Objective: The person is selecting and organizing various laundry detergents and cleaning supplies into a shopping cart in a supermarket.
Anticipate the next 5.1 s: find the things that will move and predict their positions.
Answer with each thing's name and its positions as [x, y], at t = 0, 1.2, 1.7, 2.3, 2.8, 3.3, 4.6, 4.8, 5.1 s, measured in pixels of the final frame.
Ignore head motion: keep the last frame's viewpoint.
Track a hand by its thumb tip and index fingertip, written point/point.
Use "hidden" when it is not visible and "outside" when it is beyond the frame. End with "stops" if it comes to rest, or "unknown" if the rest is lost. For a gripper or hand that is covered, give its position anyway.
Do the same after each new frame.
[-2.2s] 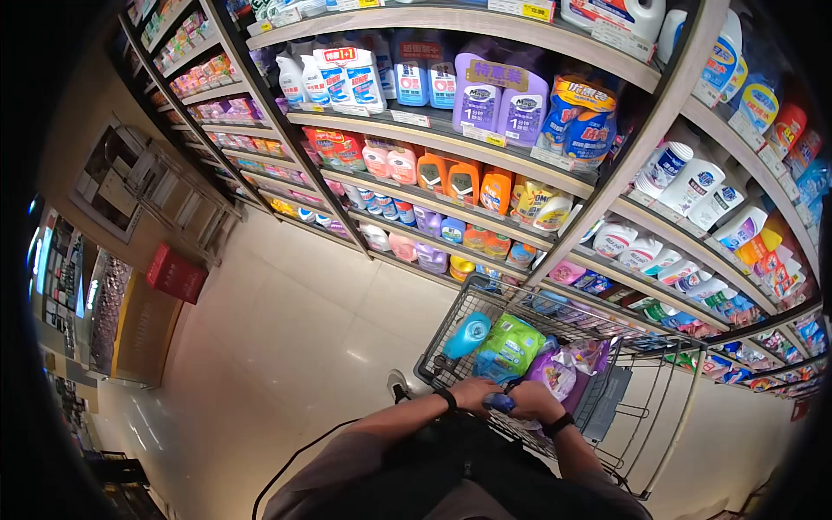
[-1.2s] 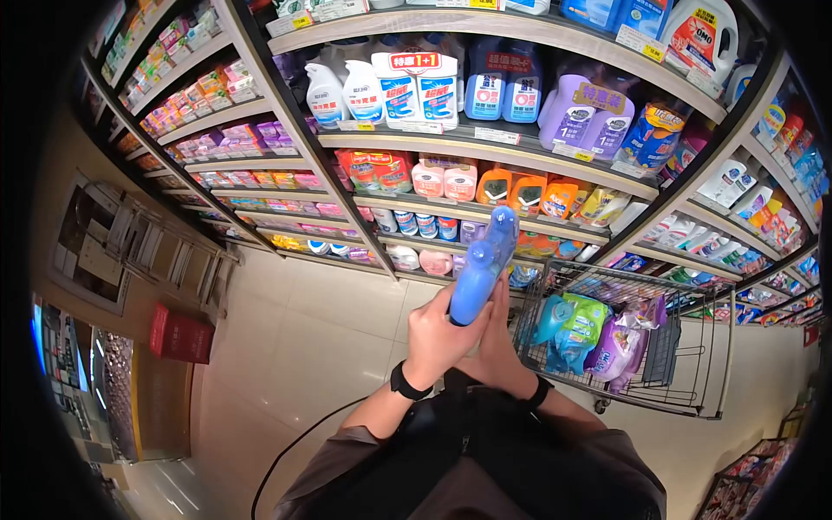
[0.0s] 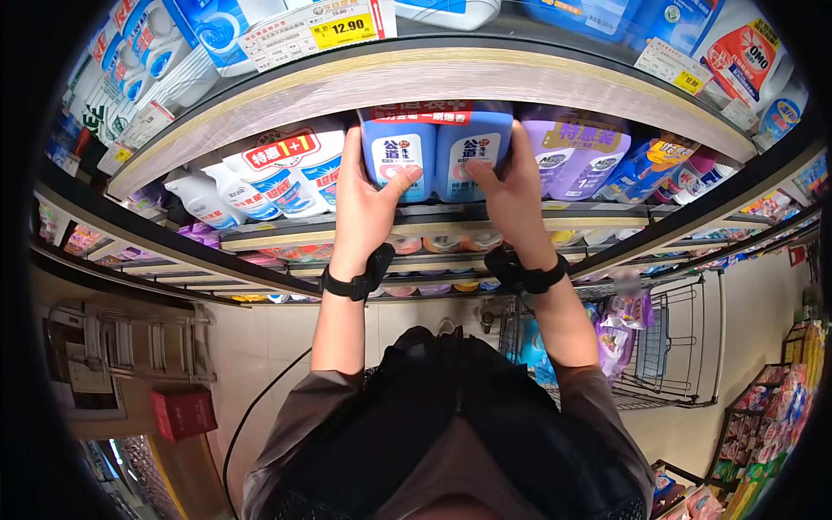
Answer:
blue twin-pack of cleaner bottles: [435, 153] [539, 289] stops
wire shopping cart: [624, 341] [624, 341] [624, 341] [624, 341] [624, 341] [633, 335] [637, 394] [636, 401] [634, 411]
left hand: [421, 167]/[381, 119] [471, 376]/[481, 354] [559, 453]/[574, 429] [657, 434]/[668, 411] [731, 395]/[735, 380] [743, 388]/[741, 371] [723, 453]/[716, 453] [720, 462]/[710, 465] [708, 479]/[700, 485]
right hand: [464, 161]/[480, 128] [517, 373]/[534, 360] [555, 448]/[560, 440] [654, 450]/[658, 444] [731, 397]/[739, 390] [736, 385]/[740, 373] [739, 403]/[740, 403] [734, 416]/[735, 416] [725, 436]/[727, 435]

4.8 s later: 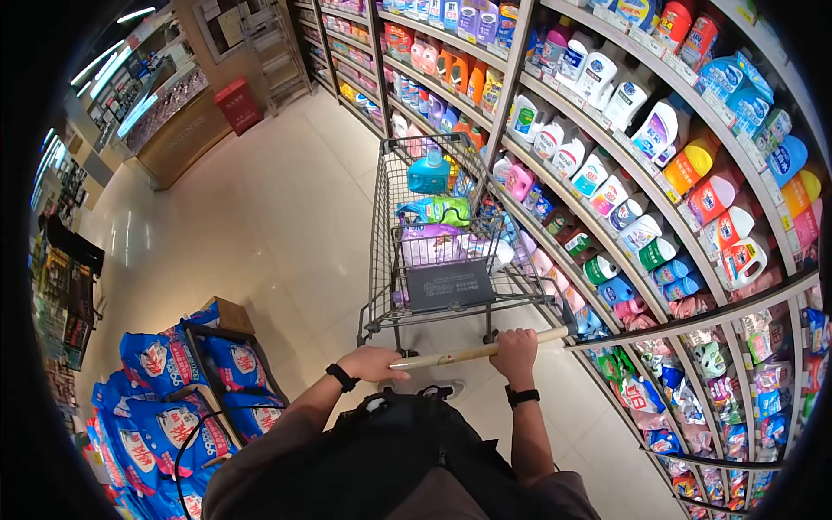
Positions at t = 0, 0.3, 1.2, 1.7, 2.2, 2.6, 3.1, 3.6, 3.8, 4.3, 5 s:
wire shopping cart: [439, 247] [409, 257] [368, 264] [390, 211] [411, 185] [381, 181] [358, 186] [388, 205] [419, 220] [485, 269] [573, 344]
left hand: [408, 374]/[397, 364] [368, 378]/[355, 370] [298, 369]/[304, 357] [286, 293]/[288, 285] [288, 252]/[289, 245] [268, 226]/[270, 220] [263, 209]/[269, 206] [292, 198]/[299, 193] [315, 191]/[325, 188] [377, 201]/[389, 197] [491, 260]/[498, 257]
right hand: [500, 343]/[500, 341] [460, 362]/[462, 358] [391, 406]/[401, 400] [365, 360]/[371, 367] [346, 304]/[352, 311] [296, 285]/[302, 287] [272, 277]/[279, 275] [284, 271]/[292, 269] [303, 268]/[312, 266] [357, 284]/[367, 292] [464, 357]/[466, 364]

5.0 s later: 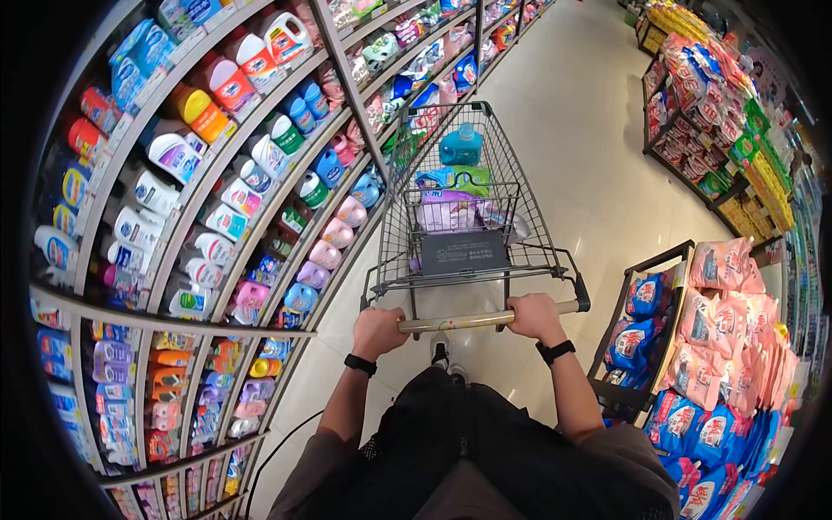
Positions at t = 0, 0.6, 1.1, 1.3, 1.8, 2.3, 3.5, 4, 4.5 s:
wire shopping cart: [462, 211] [498, 131] [546, 81] [561, 64] [587, 51] [604, 40] [582, 60] [578, 76] [577, 57]
left hand: [405, 326]/[399, 320] [459, 235]/[451, 233] [524, 159]/[518, 156] [545, 137]/[538, 134] [580, 116]/[583, 107] [587, 66]/[597, 78] [551, 66]/[546, 66] [534, 78]/[532, 81] [535, 63]/[532, 69]
right hand: [511, 314]/[516, 309] [554, 228]/[558, 224] [599, 159]/[602, 154] [609, 139]/[609, 135] [631, 116]/[630, 110] [625, 101]/[630, 98] [592, 24]/[595, 26] [537, 77]/[540, 81] [537, 88]/[539, 92]

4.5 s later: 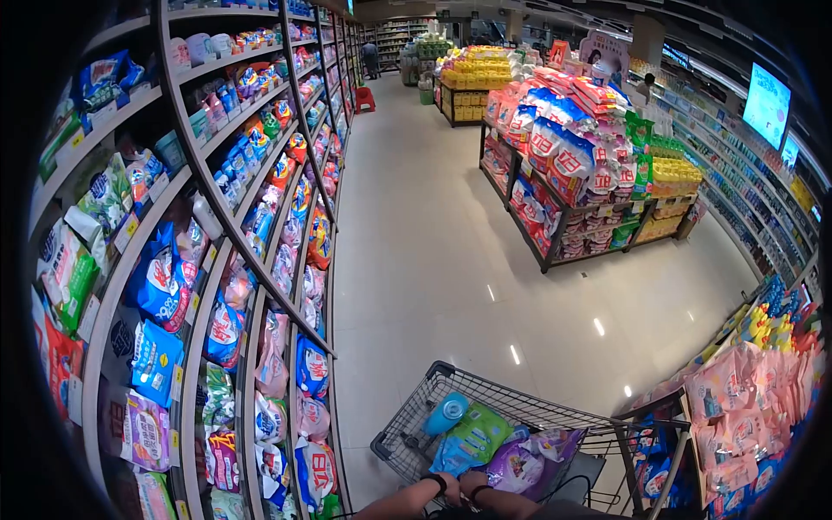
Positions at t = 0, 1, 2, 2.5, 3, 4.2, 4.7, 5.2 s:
wire shopping cart: [514, 455] [509, 441] [511, 440] [483, 450] stops
green and blue detergent bag: [471, 441] [471, 441] [481, 434] [470, 441] [450, 472] outside outside outside
left hand: [455, 503]/[451, 494] [445, 470]/[440, 464] [457, 481]/[453, 481] [442, 468]/[431, 439] [407, 465]/[416, 455] unknown
right hand: [462, 478]/[467, 476] [492, 469]/[493, 464] [464, 462]/[467, 463] [497, 437]/[489, 433] [477, 474]/[480, 465] outside outside outside

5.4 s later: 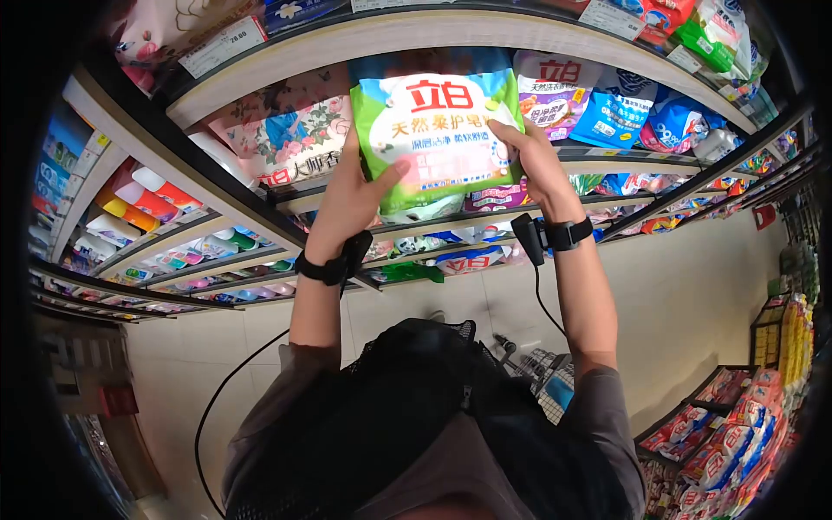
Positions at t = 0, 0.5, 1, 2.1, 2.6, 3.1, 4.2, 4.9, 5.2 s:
wire shopping cart: [546, 380] [546, 380] [546, 380] [556, 425] [560, 427] [608, 435] [718, 389] [755, 372] [761, 391]
green and blue detergent bag: [437, 130] [437, 98] [449, 95] [652, 141] [652, 141] [652, 141] hidden hidden hidden
left hand: [406, 151]/[381, 104] [401, 116]/[377, 83] [419, 133]/[384, 90] [590, 373]/[609, 368] [601, 383]/[612, 369] [633, 426]/[637, 417] [683, 407]/[682, 397] [706, 393]/[715, 378] [723, 391]/[725, 385]
right hand: [486, 114]/[486, 105] [476, 105]/[497, 75] [490, 122]/[524, 93] outside outside outside [675, 425]/[662, 437] [697, 422]/[712, 425] [713, 435]/[721, 433]

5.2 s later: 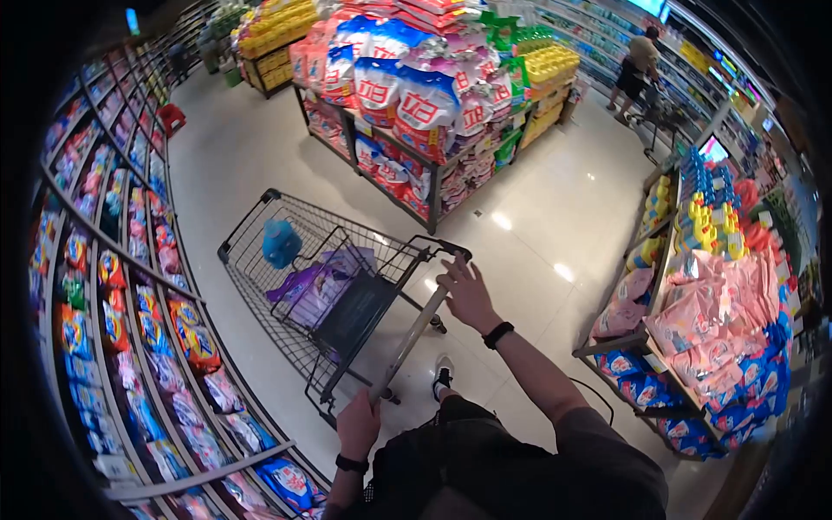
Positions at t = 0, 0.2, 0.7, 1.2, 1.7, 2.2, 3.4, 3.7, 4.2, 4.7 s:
wire shopping cart: [325, 289] [333, 250] [336, 194] [273, 217] [252, 188] [243, 154] [221, 120] stops
left hand: [381, 398]/[368, 395] [371, 358]/[358, 367] [338, 308]/[325, 318] [305, 308]/[303, 308] [288, 245]/[283, 242] [281, 180]/[277, 182] [252, 116]/[251, 125] [232, 118]/[233, 118] [205, 131]/[205, 132] [196, 136]/[195, 137]
right hand: [450, 296]/[442, 276] [435, 256]/[434, 250] [400, 207]/[400, 202] [368, 210]/[373, 211] [337, 160]/[340, 160] [321, 122]/[320, 119] [258, 109]/[267, 93] [256, 112]/[269, 94] [267, 97]/[272, 88] [280, 90]/[286, 80]

